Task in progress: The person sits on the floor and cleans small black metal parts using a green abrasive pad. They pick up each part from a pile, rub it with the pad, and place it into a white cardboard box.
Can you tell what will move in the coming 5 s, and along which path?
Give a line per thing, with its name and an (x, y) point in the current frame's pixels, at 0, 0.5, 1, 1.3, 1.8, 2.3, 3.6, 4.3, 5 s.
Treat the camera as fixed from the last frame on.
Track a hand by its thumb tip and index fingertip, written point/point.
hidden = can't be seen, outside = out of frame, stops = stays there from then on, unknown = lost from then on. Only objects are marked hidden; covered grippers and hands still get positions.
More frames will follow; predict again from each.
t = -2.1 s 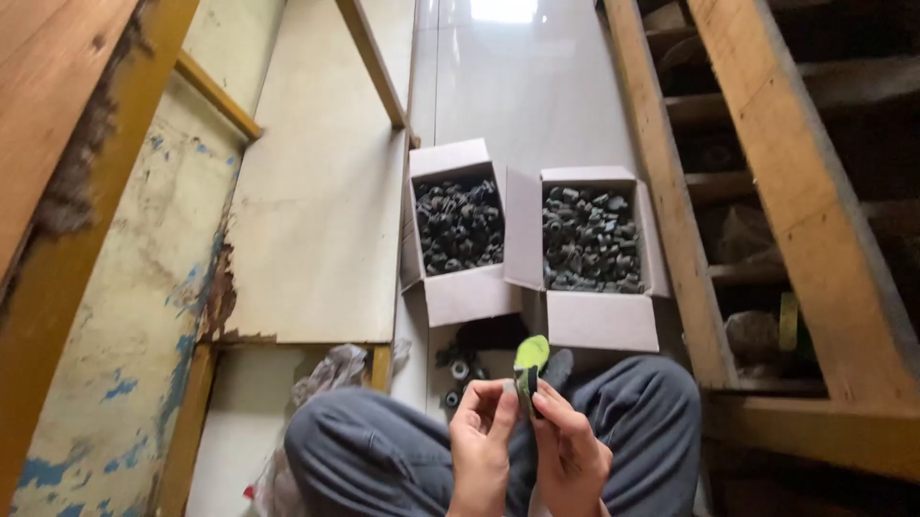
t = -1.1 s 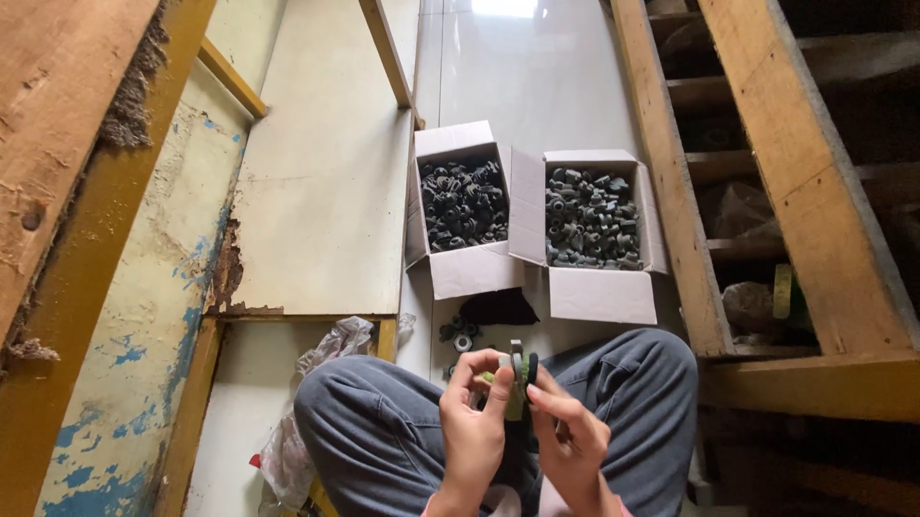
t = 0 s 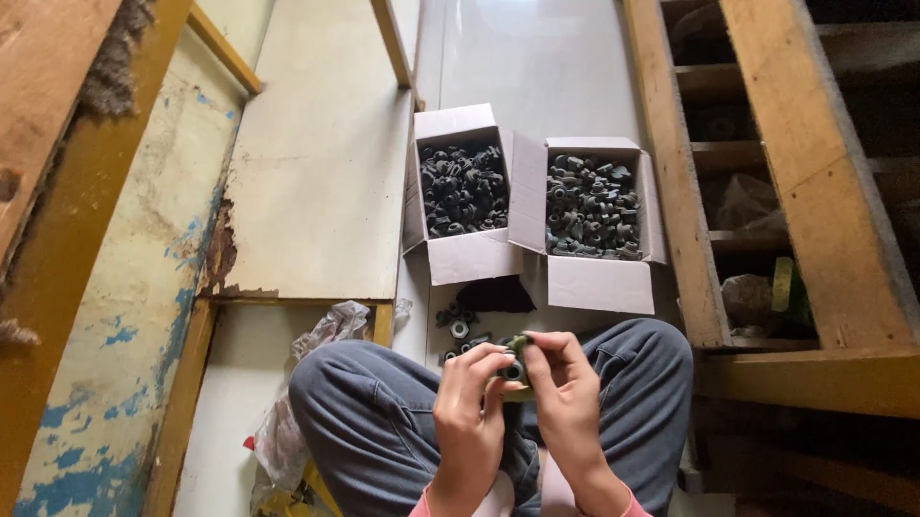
green and black abrasive pad: (523, 362) (528, 376) (522, 376) (525, 373) (540, 367) (508, 372) (522, 373) (491, 350) (513, 347)
small dark metal part: (510, 369) (517, 381) (509, 361) (515, 367) (499, 370) (499, 381) (504, 391) (495, 374) (497, 357)
left hand: (495, 370)/(509, 362) (506, 384)/(515, 376) (505, 382)/(500, 386) (503, 383)/(501, 355) (488, 383)/(496, 346) (487, 377)/(491, 379) (503, 397)/(505, 383) (492, 378)/(491, 378) (486, 370)/(484, 350)
right hand: (529, 349)/(527, 342) (524, 351)/(529, 354) (526, 363)/(528, 354) (541, 357)/(542, 354) (567, 348)/(570, 332) (513, 369)/(506, 360) (524, 389)/(531, 383) (519, 397)/(522, 385) (523, 388)/(535, 364)

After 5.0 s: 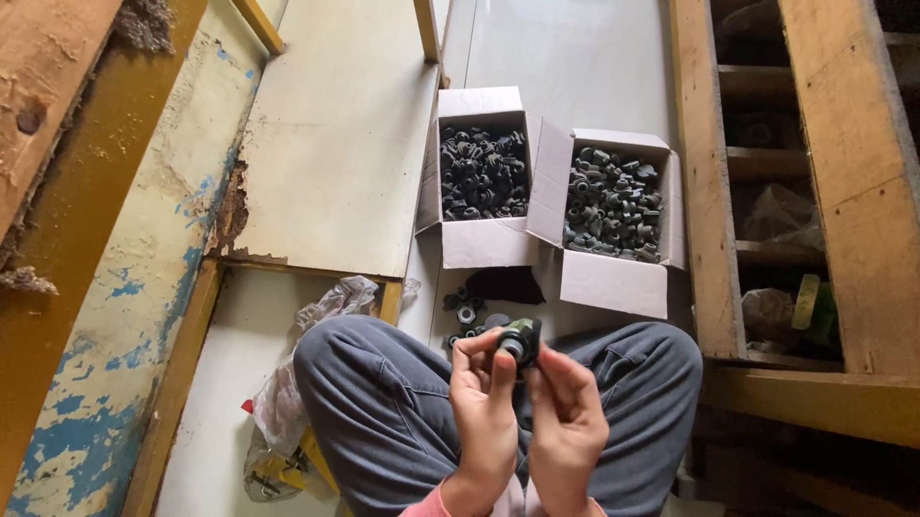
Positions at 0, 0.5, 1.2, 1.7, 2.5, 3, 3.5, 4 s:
green and black abrasive pad: (528, 339) (525, 334) (518, 334) (523, 368) (546, 366) (531, 374) (520, 378) (538, 389)
small dark metal part: (512, 348) (520, 348) (506, 340) (512, 369) (531, 375) (520, 367) (494, 351) (489, 377)
left hand: (501, 360)/(498, 339) (520, 362)/(503, 350) (509, 355)/(494, 323) (506, 379)/(516, 345) (522, 397)/(523, 358) (509, 383)/(519, 343) (485, 370)/(482, 335) (516, 366)/(516, 374)
right hand: (534, 381)/(548, 358) (537, 368)/(561, 360) (528, 357)/(519, 334) (534, 354)/(523, 347) (554, 355)/(551, 355) (532, 375)/(531, 366) (539, 370)/(525, 361) (529, 382)/(534, 372)

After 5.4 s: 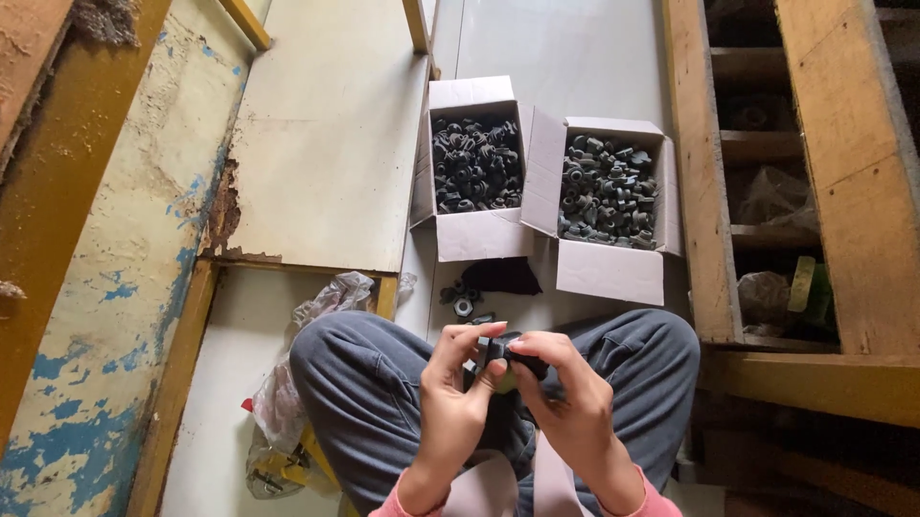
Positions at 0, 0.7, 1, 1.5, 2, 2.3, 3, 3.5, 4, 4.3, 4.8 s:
green and black abrasive pad: (517, 365) (523, 371) (530, 371) (529, 361) (530, 374) (525, 394) (523, 361) (532, 368) (541, 359) (555, 340) (506, 352)
small dark metal part: (489, 353) (494, 355) (506, 358) (510, 353) (503, 361) (516, 376) (504, 356) (486, 345) (494, 344) (496, 342) (489, 344)
left hand: (502, 357)/(501, 329) (506, 359)/(506, 326) (514, 366)/(514, 333) (486, 363)/(491, 337) (498, 369)/(501, 342) (498, 372)/(526, 364) (496, 372)/(495, 342) (479, 360)/(465, 325) (477, 339)/(489, 317) (473, 339)/(488, 331) (473, 346)/(482, 333)
right hand: (519, 364)/(519, 350) (519, 368)/(526, 350) (522, 365)/(538, 343) (532, 373)/(550, 362) (528, 378)/(547, 362) (538, 375)/(548, 355) (529, 366)/(524, 346) (555, 364)/(559, 345) (563, 344)/(568, 335) (557, 339)/(588, 351) (527, 360)/(509, 355)

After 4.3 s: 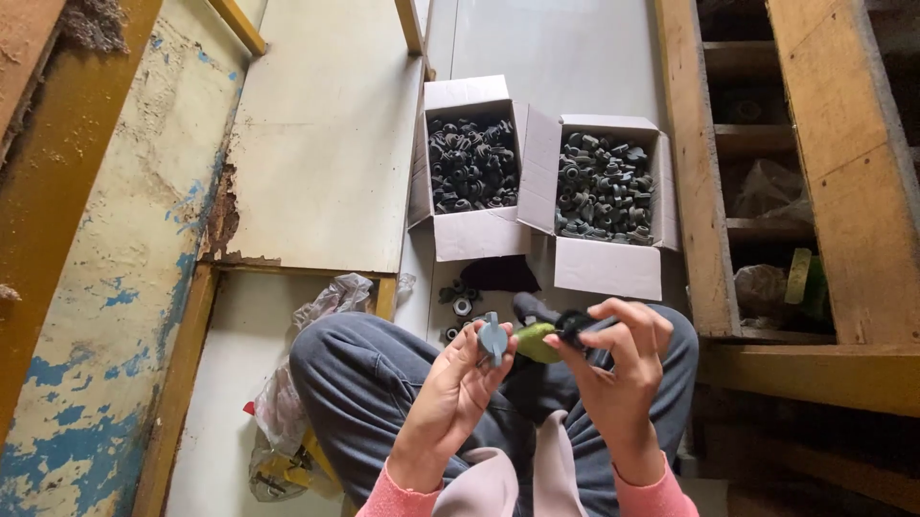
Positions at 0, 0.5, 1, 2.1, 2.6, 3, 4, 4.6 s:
green and black abrasive pad: (551, 336) (501, 348) (495, 357) (517, 347) (500, 350) (505, 347) (565, 336) (525, 354)
small dark metal part: (493, 339) (486, 342) (483, 335) (498, 351) (487, 340) (488, 334) (466, 305) (475, 310)
left hand: (469, 337)/(484, 328) (469, 344)/(479, 331) (475, 340)/(481, 337) (488, 369)/(499, 357) (469, 348)/(478, 329) (476, 343)/(473, 309) (458, 315)/(453, 294) (476, 317)/(473, 306)
right hand: (552, 335)/(583, 346) (522, 356)/(504, 351) (507, 370)/(500, 359) (532, 338)/(523, 338) (511, 344)/(502, 334) (507, 355)/(514, 328) (621, 297)/(593, 297) (490, 319)/(484, 310)

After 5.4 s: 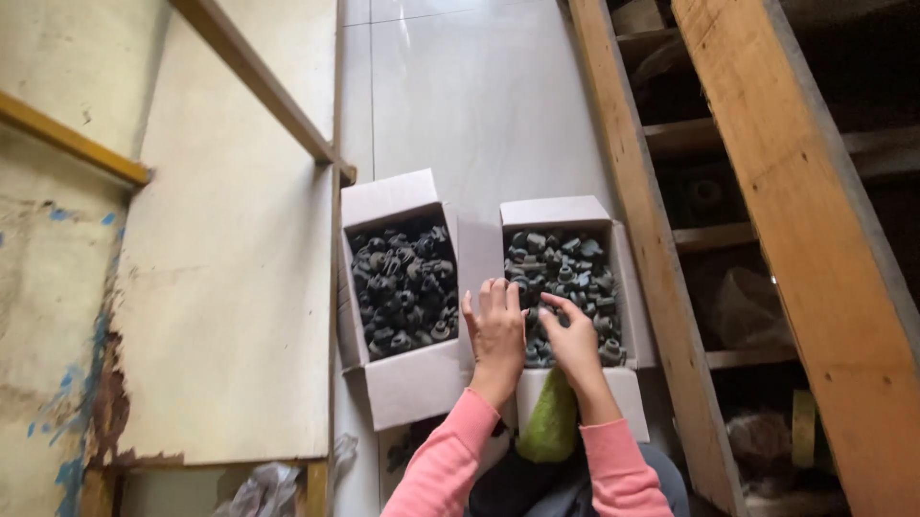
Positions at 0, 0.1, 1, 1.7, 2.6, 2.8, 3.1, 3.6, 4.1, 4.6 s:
green and black abrasive pad: (549, 414) (549, 410) outside outside outside outside outside outside outside outside
small dark metal part: hidden (516, 278) outside outside outside outside outside outside outside outside
left hand: (522, 312)/(513, 285) (516, 298)/(517, 275) outside outside outside outside outside outside outside outside
right hand: (543, 312)/(542, 296) (537, 308)/(536, 288) outside outside outside outside outside outside outside outside

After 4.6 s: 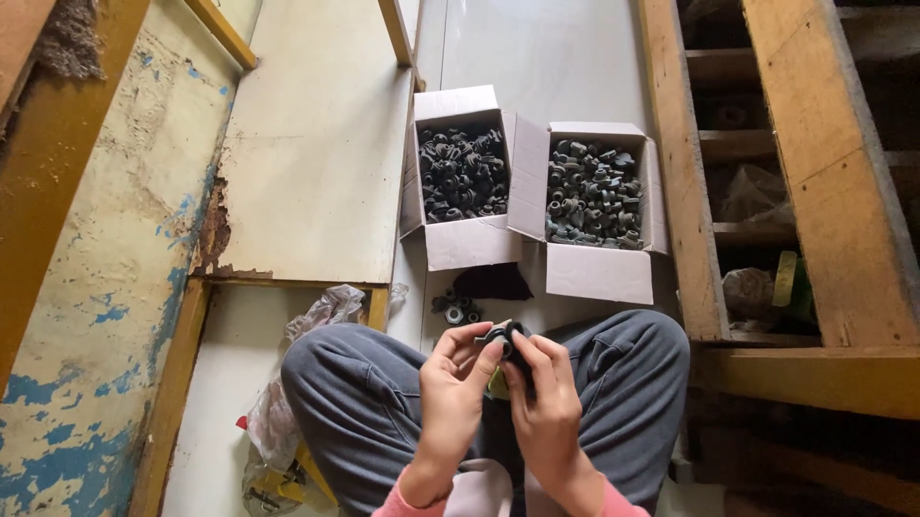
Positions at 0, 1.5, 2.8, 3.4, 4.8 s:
green and black abrasive pad: (515, 356) (516, 338) (509, 347) (521, 358) (519, 373)
small dark metal part: (497, 339) (510, 355) (511, 360) (505, 361) (506, 382)
left hand: (497, 347)/(490, 328) (508, 366)/(502, 338) (506, 366)/(508, 344) (508, 376)/(501, 344) (500, 390)/(503, 364)
right hand: (513, 364)/(518, 336) (526, 334)/(516, 334) (521, 378)/(512, 338) (517, 381)/(525, 386) (526, 379)/(522, 370)

